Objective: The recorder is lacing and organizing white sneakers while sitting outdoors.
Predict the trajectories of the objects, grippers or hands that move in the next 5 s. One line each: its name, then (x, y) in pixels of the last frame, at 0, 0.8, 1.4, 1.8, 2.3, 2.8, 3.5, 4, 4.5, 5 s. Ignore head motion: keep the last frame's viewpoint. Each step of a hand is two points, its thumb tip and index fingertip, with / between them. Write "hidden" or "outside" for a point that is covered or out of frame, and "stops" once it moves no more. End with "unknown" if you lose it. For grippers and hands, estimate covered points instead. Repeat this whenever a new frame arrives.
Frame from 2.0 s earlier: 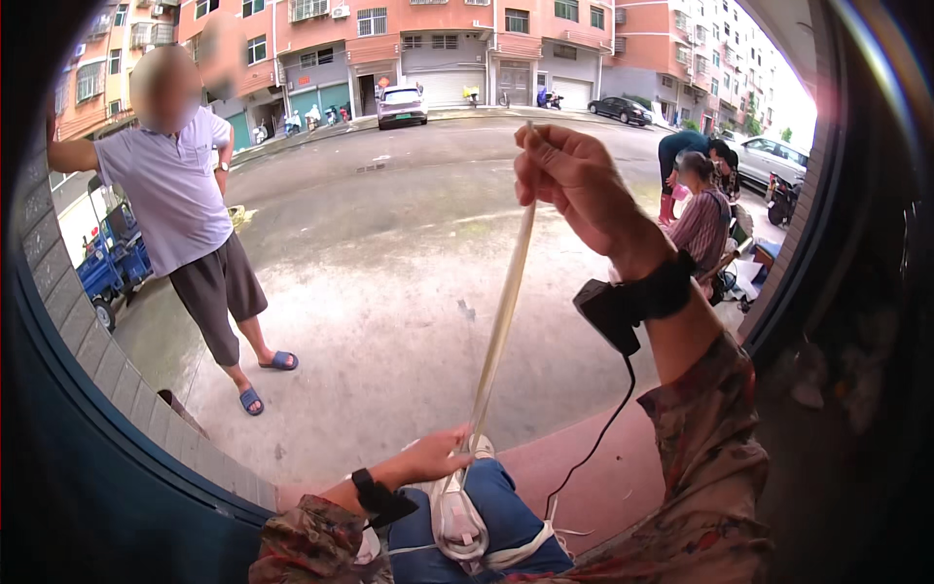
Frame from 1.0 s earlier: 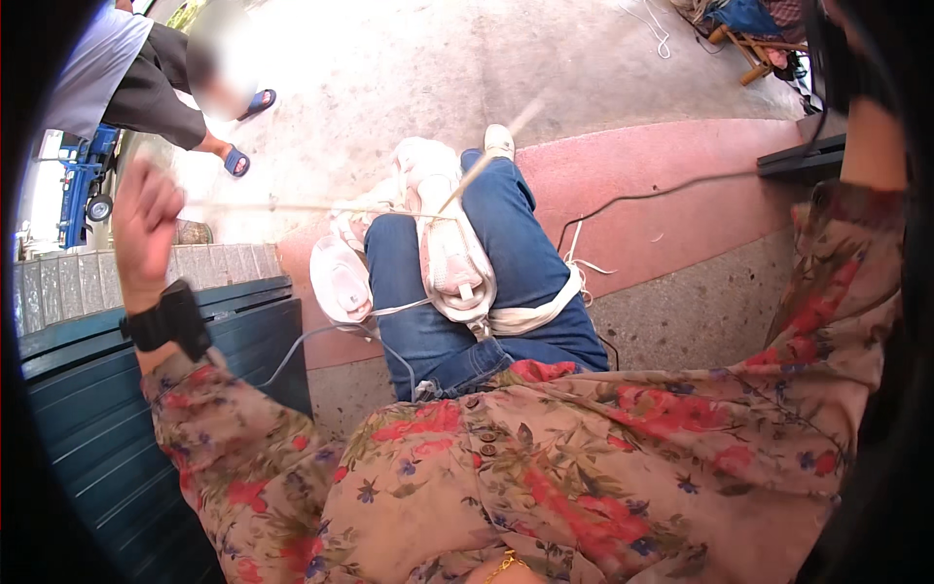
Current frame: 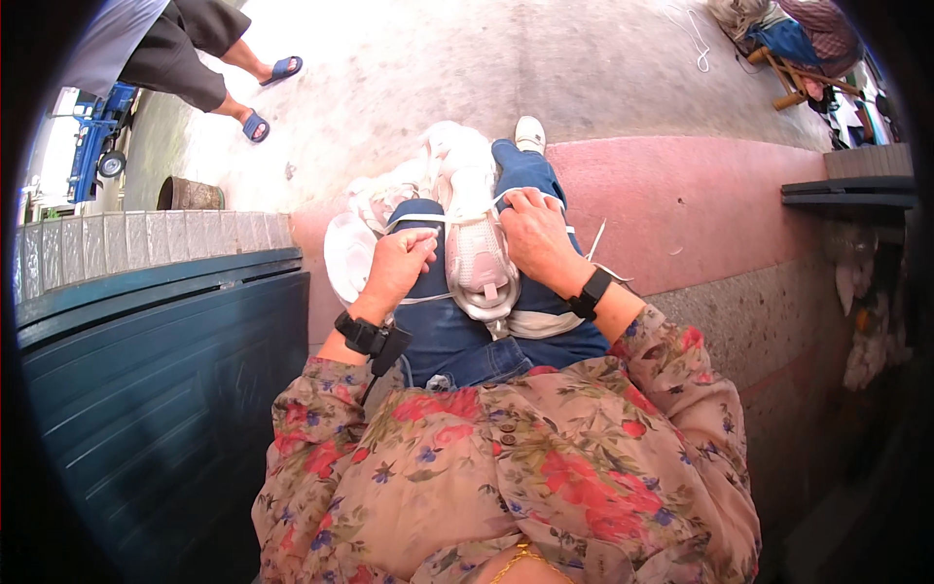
white flat shoelace: (470, 216) (478, 215) (474, 217) (484, 213) (498, 177) (589, 206) (503, 203) (586, 163) (449, 236) (474, 229)
left hand: (434, 241)/(437, 240) (448, 227)/(448, 223) (446, 240)/(443, 235) (467, 218)/(462, 210) (488, 185)/(484, 171) (477, 192)/(478, 179) (452, 213)/(456, 189) (460, 209)/(459, 197) (212, 166)/(219, 168) (417, 235)/(428, 230)
right hand: (511, 229)/(508, 223) (501, 230)/(502, 229) (509, 228)/(517, 228) (506, 222)/(505, 220) (501, 226)/(494, 220) (891, 154)/(885, 145) (471, 230)/(473, 227) unknown

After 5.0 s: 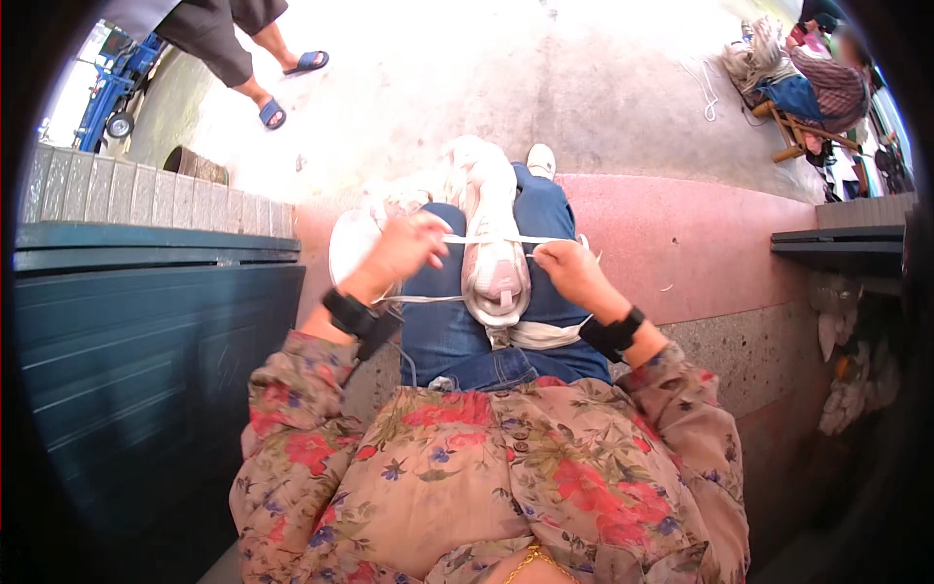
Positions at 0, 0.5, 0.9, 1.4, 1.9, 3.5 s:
white flat shoelace: (492, 239) (489, 239) (490, 238) (498, 238) (497, 238) (574, 230)
left hand: (437, 237)/(447, 235) (453, 258)/(452, 258) (464, 247)/(456, 246) (473, 246)/(472, 243) (480, 252)/(465, 252) (492, 222)/(495, 215)
right hand: (538, 257)/(538, 259) (529, 247)/(531, 252) (528, 253)/(522, 251) (526, 253)/(522, 252) (521, 254)/(530, 251) (759, 155)/(758, 175)

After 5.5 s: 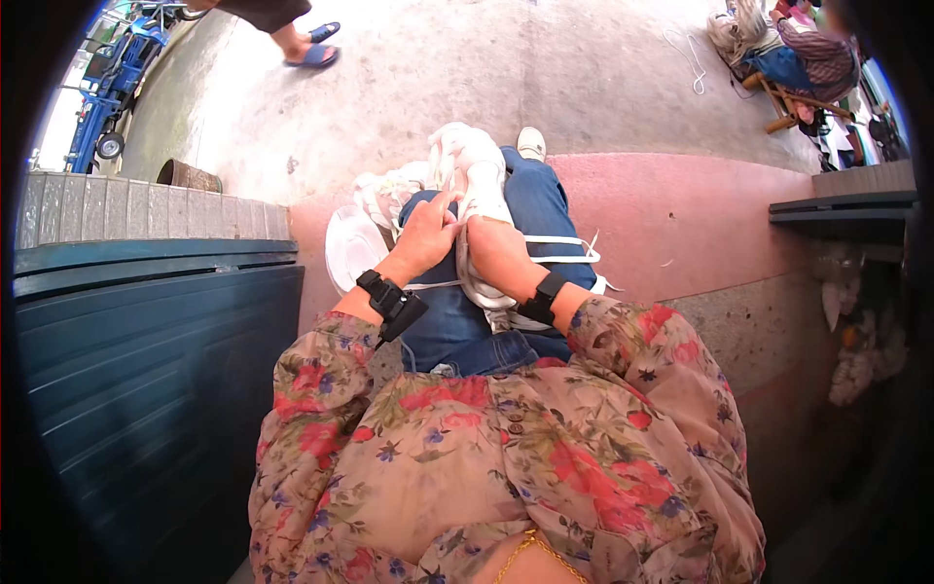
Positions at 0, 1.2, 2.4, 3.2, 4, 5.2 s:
white flat shoelace: (543, 239) (621, 236) (466, 218) (609, 230) (452, 215) (489, 220)
left hand: (460, 226)/(460, 200) (485, 229)/(489, 227) (428, 225)/(433, 208) (505, 229)/(502, 232) (395, 198)/(399, 209) (484, 238)/(485, 235)
right hand: (473, 237)/(475, 236) (864, 263)/(857, 267) (530, 235)/(536, 227) (813, 245)/(788, 243) (540, 245)/(534, 247) (511, 253)/(506, 229)

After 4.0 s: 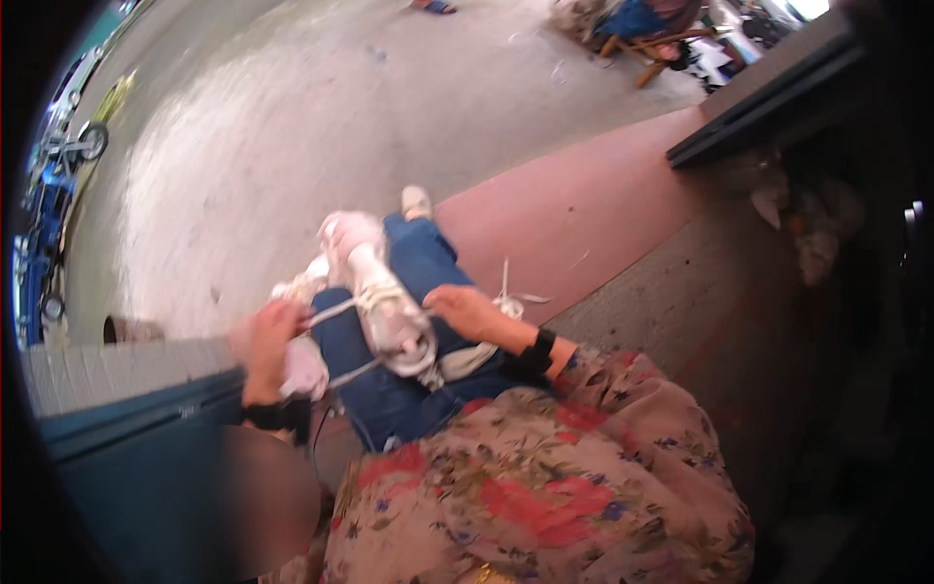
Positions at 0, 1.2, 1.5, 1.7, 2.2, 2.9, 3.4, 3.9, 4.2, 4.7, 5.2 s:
white flat shoelace: (347, 305) (382, 297) (389, 293) (386, 299) (398, 285) (370, 302) (377, 299) (382, 290) (377, 292) (377, 312) (390, 310)
left hand: (294, 309)/(303, 317) (384, 315)/(384, 311) (386, 310)/(375, 292) (385, 307)/(375, 290) (390, 284)/(388, 288) (137, 179)/(152, 166) (332, 297)/(328, 277) (378, 319)/(377, 285) (368, 321)/(367, 295) (162, 391)/(163, 387) (312, 323)/(317, 323)
right hand: (434, 301)/(432, 304) (412, 318)/(398, 300) (410, 315)/(403, 305) (404, 307)/(399, 296) (411, 264)/(409, 269) (412, 296)/(413, 295) (399, 299)/(394, 297) (388, 309)/(388, 303) (387, 304)/(390, 301) (612, 172)/(602, 174) (467, 285)/(456, 280)

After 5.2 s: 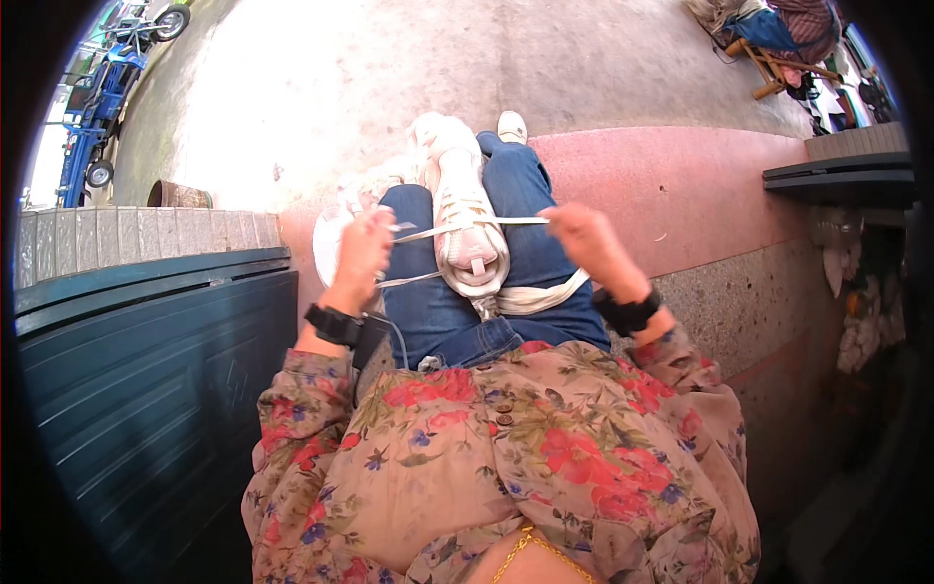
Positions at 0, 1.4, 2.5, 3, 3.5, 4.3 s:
white flat shoelace: (470, 223) (465, 217) (528, 205) (545, 197) (526, 185) (503, 208)
white and pink mesh sneaker: (468, 234) (468, 234) (477, 251) (467, 234) stops
left hand: (380, 215)/(385, 217) (435, 235)/(432, 234) (491, 192)/(500, 164) (491, 199)/(493, 201) (492, 179)/(492, 169) (435, 214)/(436, 200)
right hand: (559, 223)/(549, 214) (498, 221)/(506, 226) (502, 239)/(495, 229) (490, 236)/(490, 227) (484, 251)/(482, 240) (595, 155)/(582, 164)

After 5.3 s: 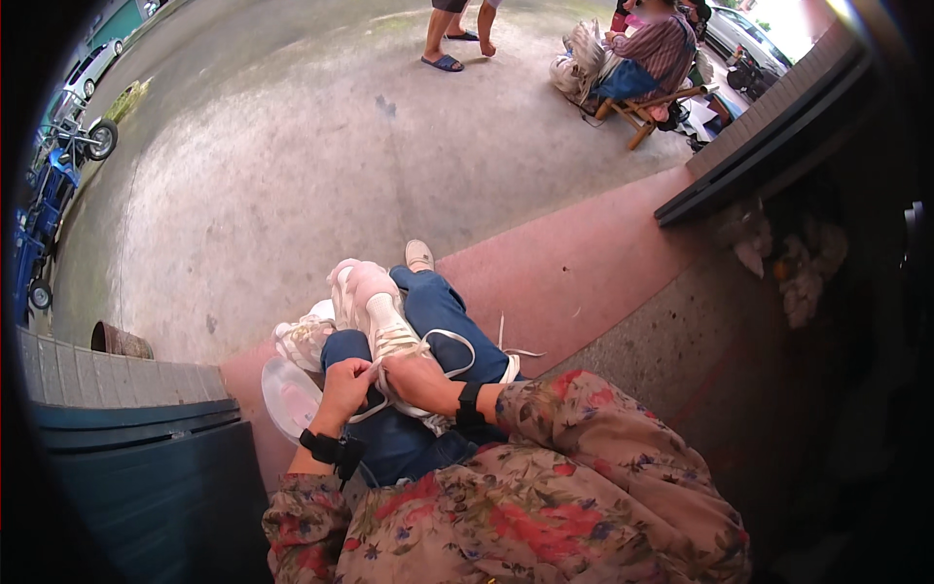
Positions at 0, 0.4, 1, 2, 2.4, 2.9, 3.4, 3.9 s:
white flat shoelace: (409, 343) (407, 346) (423, 352) (458, 356) (453, 345) (438, 282) (402, 352) (403, 348)
left hand: (377, 367)/(375, 375) (369, 363)/(370, 373) (352, 349)/(358, 346) (387, 360)/(383, 354) (372, 358)/(374, 360) (433, 366)/(437, 363) (241, 338)/(250, 333) (373, 384)/(378, 392)
right hand: (391, 374)/(392, 370) (384, 379)/(386, 372) (528, 310)/(531, 323) (603, 330)/(594, 346) (599, 297)/(592, 322) (502, 226)/(490, 261) (478, 287)/(477, 283) (445, 352)/(440, 351)

